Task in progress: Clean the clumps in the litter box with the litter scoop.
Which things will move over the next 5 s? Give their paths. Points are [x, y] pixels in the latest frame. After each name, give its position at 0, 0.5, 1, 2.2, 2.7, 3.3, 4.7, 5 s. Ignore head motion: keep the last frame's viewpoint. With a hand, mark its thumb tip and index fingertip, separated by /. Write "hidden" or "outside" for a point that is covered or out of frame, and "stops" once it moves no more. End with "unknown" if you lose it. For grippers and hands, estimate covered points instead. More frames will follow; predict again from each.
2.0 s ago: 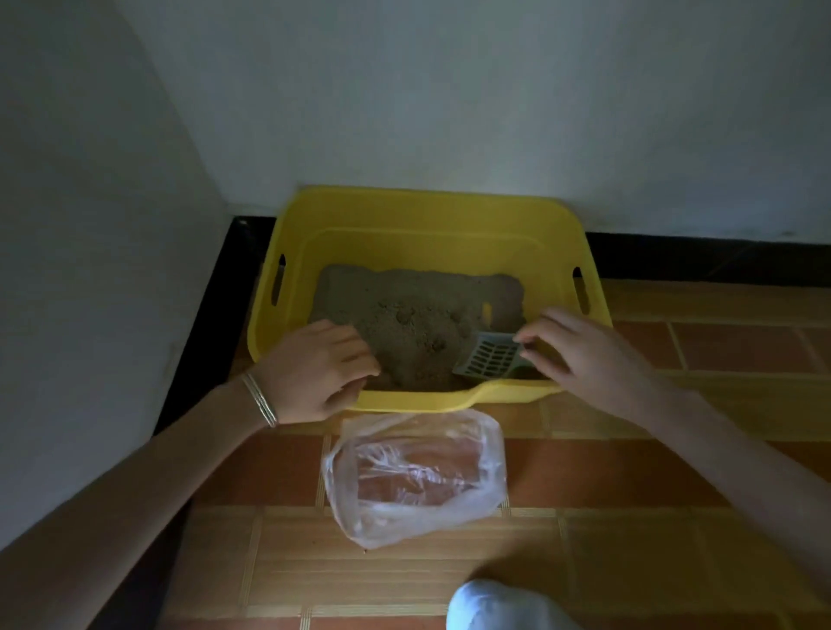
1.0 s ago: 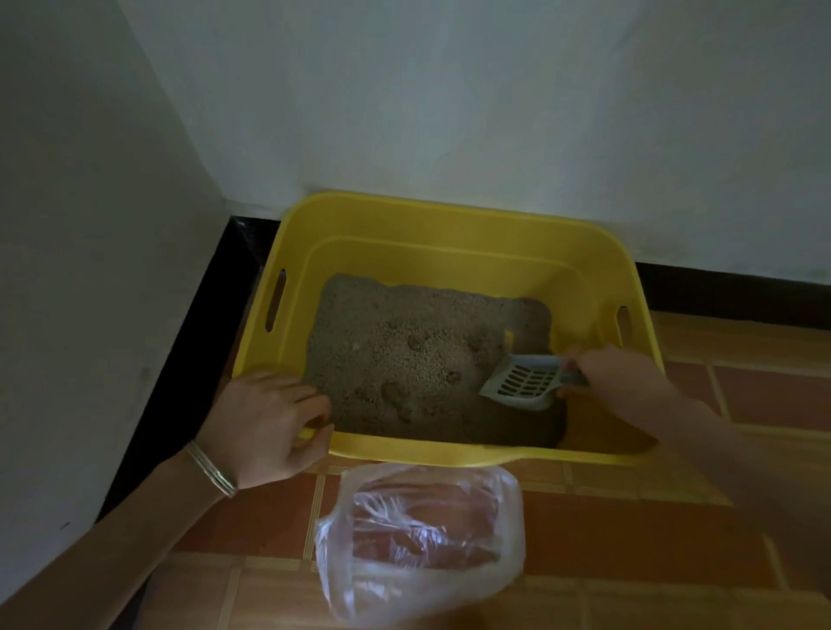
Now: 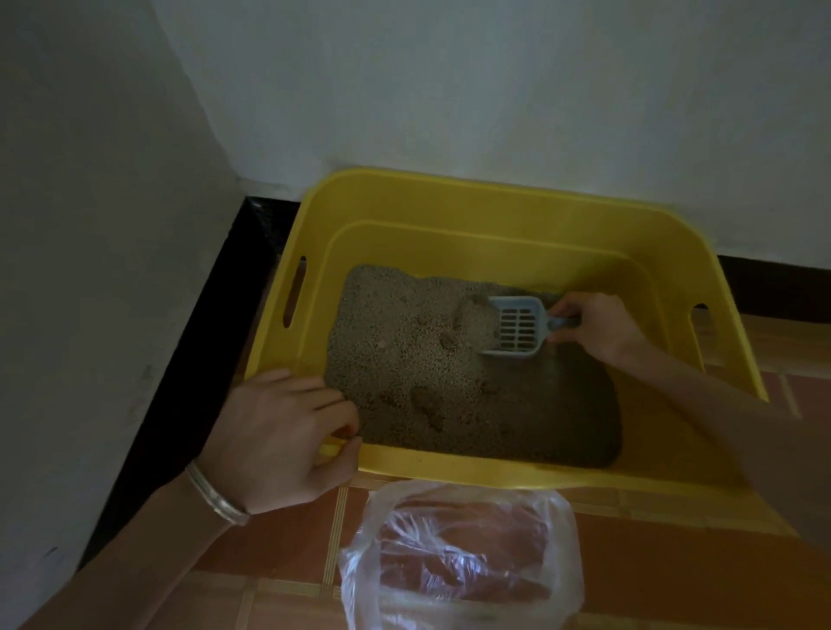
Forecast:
light blue litter scoop: [523, 326] [448, 292] [546, 343] [494, 331] [513, 396] [434, 386] [482, 353] [481, 364]
bunch of litter clumps: [439, 383] [439, 383] [439, 383] [439, 383] [439, 383] [392, 404] [461, 356] [455, 369]
right hand: [552, 338]/[549, 317] [476, 313]/[480, 292] [586, 355]/[581, 334] [527, 348]/[520, 323] [543, 394]/[534, 375] [456, 388]/[445, 368] [520, 372]/[513, 341] [519, 384]/[512, 351]

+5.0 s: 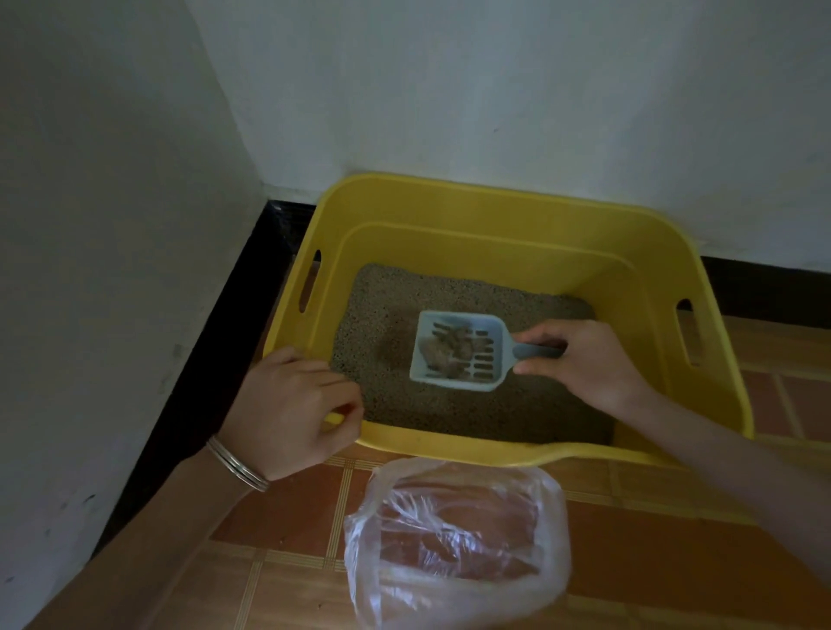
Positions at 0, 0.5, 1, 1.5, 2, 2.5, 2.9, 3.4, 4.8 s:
light blue litter scoop: [479, 351] [511, 423] [499, 540] [483, 525] [477, 517] [527, 388] [553, 397] [422, 379] [503, 339]
bunch of litter clumps: [452, 347] [468, 406] [471, 521] [447, 526] [419, 564] stops
left hand: [360, 401]/[347, 418] [341, 454]/[358, 423] [326, 601]/[382, 556] [341, 582]/[361, 564] [336, 576]/[359, 545] [351, 470]/[373, 441] [349, 413]/[329, 402] [355, 415]/[333, 416] [350, 412]/[325, 409]
right hand: [514, 369]/[508, 339] [561, 462]/[550, 415] [545, 558]/[520, 523] [533, 545]/[520, 513] [543, 534]/[523, 504] [577, 408]/[565, 369] [590, 397]/[577, 385] [441, 384]/[434, 369] [538, 354]/[535, 332]

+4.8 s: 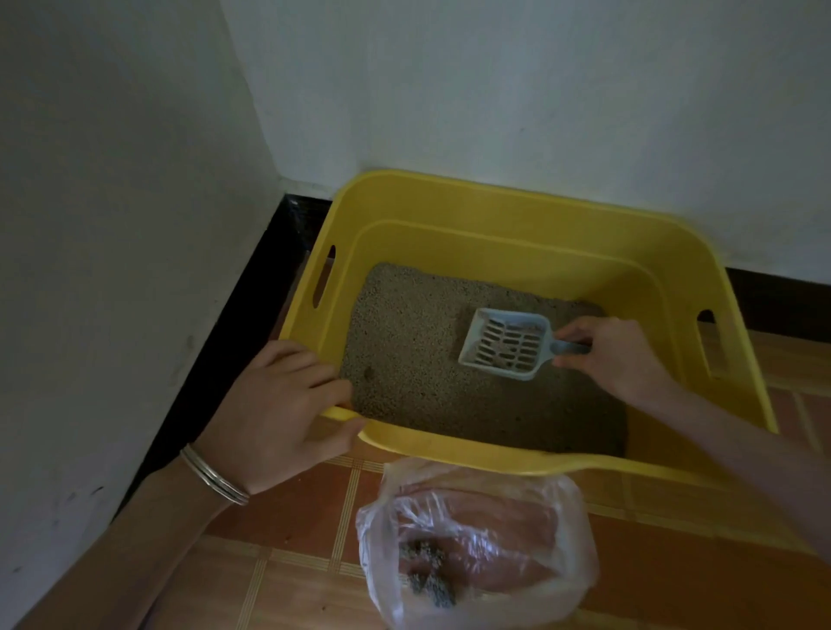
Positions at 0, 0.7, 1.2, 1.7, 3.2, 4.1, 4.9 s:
light blue litter scoop: [518, 344] [416, 366] [413, 367] [465, 372] [487, 518] [510, 456] [475, 308]
left hand: [365, 412]/[338, 409] [364, 413]/[340, 411] [364, 413]/[338, 413] [364, 414]/[338, 414] [343, 498]/[356, 437] [354, 471]/[363, 415] [360, 385]/[344, 412]
right hand: [554, 361]/[552, 338] [444, 369]/[435, 351] [451, 378]/[444, 355] [504, 389]/[497, 362] [558, 546]/[540, 519] [574, 491]/[564, 448] [490, 314]/[487, 299]

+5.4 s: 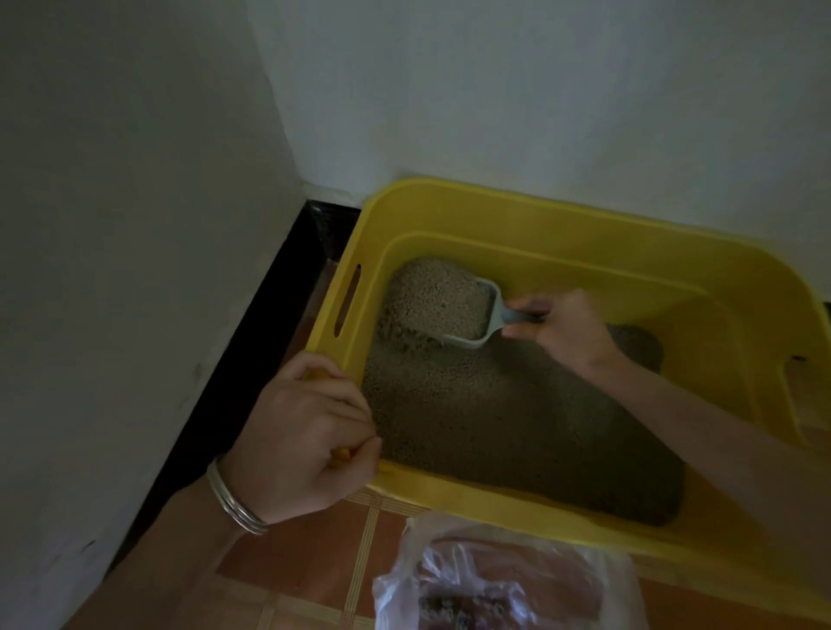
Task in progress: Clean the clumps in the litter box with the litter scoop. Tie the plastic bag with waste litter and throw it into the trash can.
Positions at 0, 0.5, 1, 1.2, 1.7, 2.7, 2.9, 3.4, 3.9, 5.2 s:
light blue litter scoop: [478, 313] [599, 364] [583, 405] [541, 402] [442, 350] [668, 455] [674, 491] [665, 504] outside outside
clear plastic bag: [509, 581] [509, 581] [509, 581] [509, 581] [509, 581] [509, 581] [509, 581] [509, 581] [509, 581] outside
bunch of litter clumps: [449, 612] [449, 612] [449, 612] [449, 612] [449, 612] [449, 612] [449, 612] [449, 612] [449, 612] outside
left hand: [382, 429]/[361, 462] [387, 428]/[369, 461] [386, 428]/[367, 459] [387, 428]/[366, 462] [384, 426]/[360, 459] [382, 437]/[368, 467] [380, 440]/[360, 466] [392, 444]/[360, 470] [405, 566]/[440, 537] outside/[437, 617]
right hand: [504, 331]/[504, 302] [617, 379]/[618, 337] [605, 403]/[598, 370] [572, 399]/[564, 368] [467, 357]/[465, 336] [655, 436]/[656, 396] [673, 485]/[675, 448] [671, 496]/[667, 474] [715, 509]/[707, 492] outside

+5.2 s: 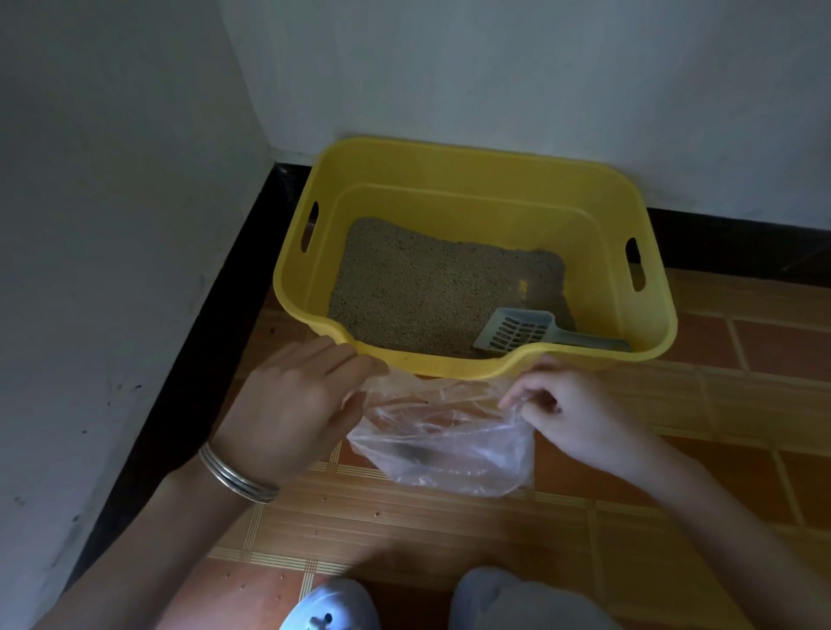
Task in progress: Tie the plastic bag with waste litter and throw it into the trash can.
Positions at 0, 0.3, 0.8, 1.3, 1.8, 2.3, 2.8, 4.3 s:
clear plastic bag: [444, 434] [445, 429] [440, 434] [447, 417] [447, 399] [441, 411] [417, 426] [429, 419]
bunch of litter clumps: [409, 452] [415, 443] [408, 447] hidden hidden hidden [421, 430] hidden
left hand: [360, 393]/[376, 375] [342, 383]/[353, 378] [352, 399]/[342, 400] [373, 375]/[363, 384] [381, 367]/[386, 331] [394, 361]/[410, 360] [417, 392]/[422, 369] [415, 386]/[421, 378]
right hand: [510, 402]/[495, 405] [527, 450]/[500, 419] [519, 432]/[515, 436] [487, 374]/[494, 348] [500, 327]/[493, 346] [465, 355]/[446, 327] [429, 397]/[435, 371] [433, 380]/[442, 378]

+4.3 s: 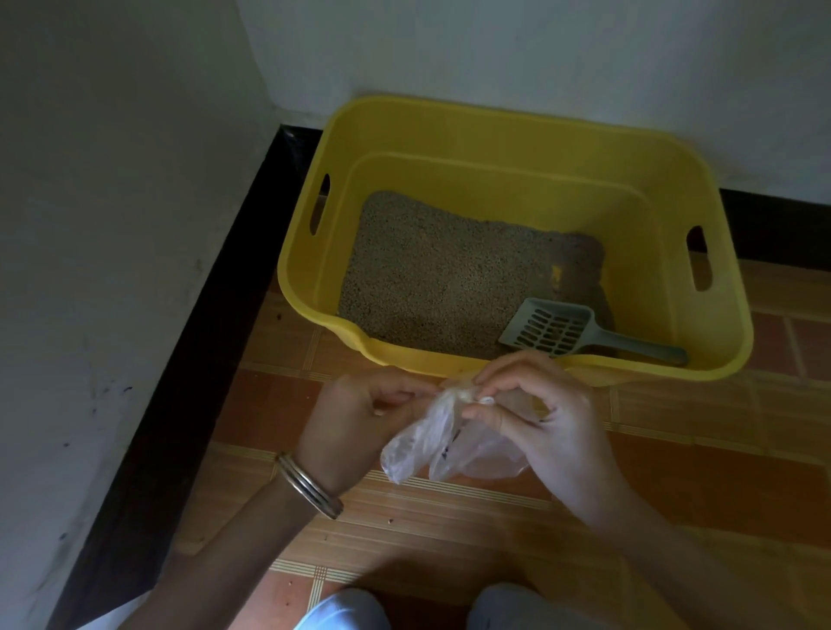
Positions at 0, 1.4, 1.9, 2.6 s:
clear plastic bag: [454, 438] [467, 460] [484, 446] outside
left hand: [442, 406]/[448, 395] [484, 424]/[459, 392] [449, 387]/[459, 380] [490, 95]/[474, 47]
right hand: [465, 403]/[472, 396] [478, 424]/[478, 406] [496, 406]/[484, 392] outside

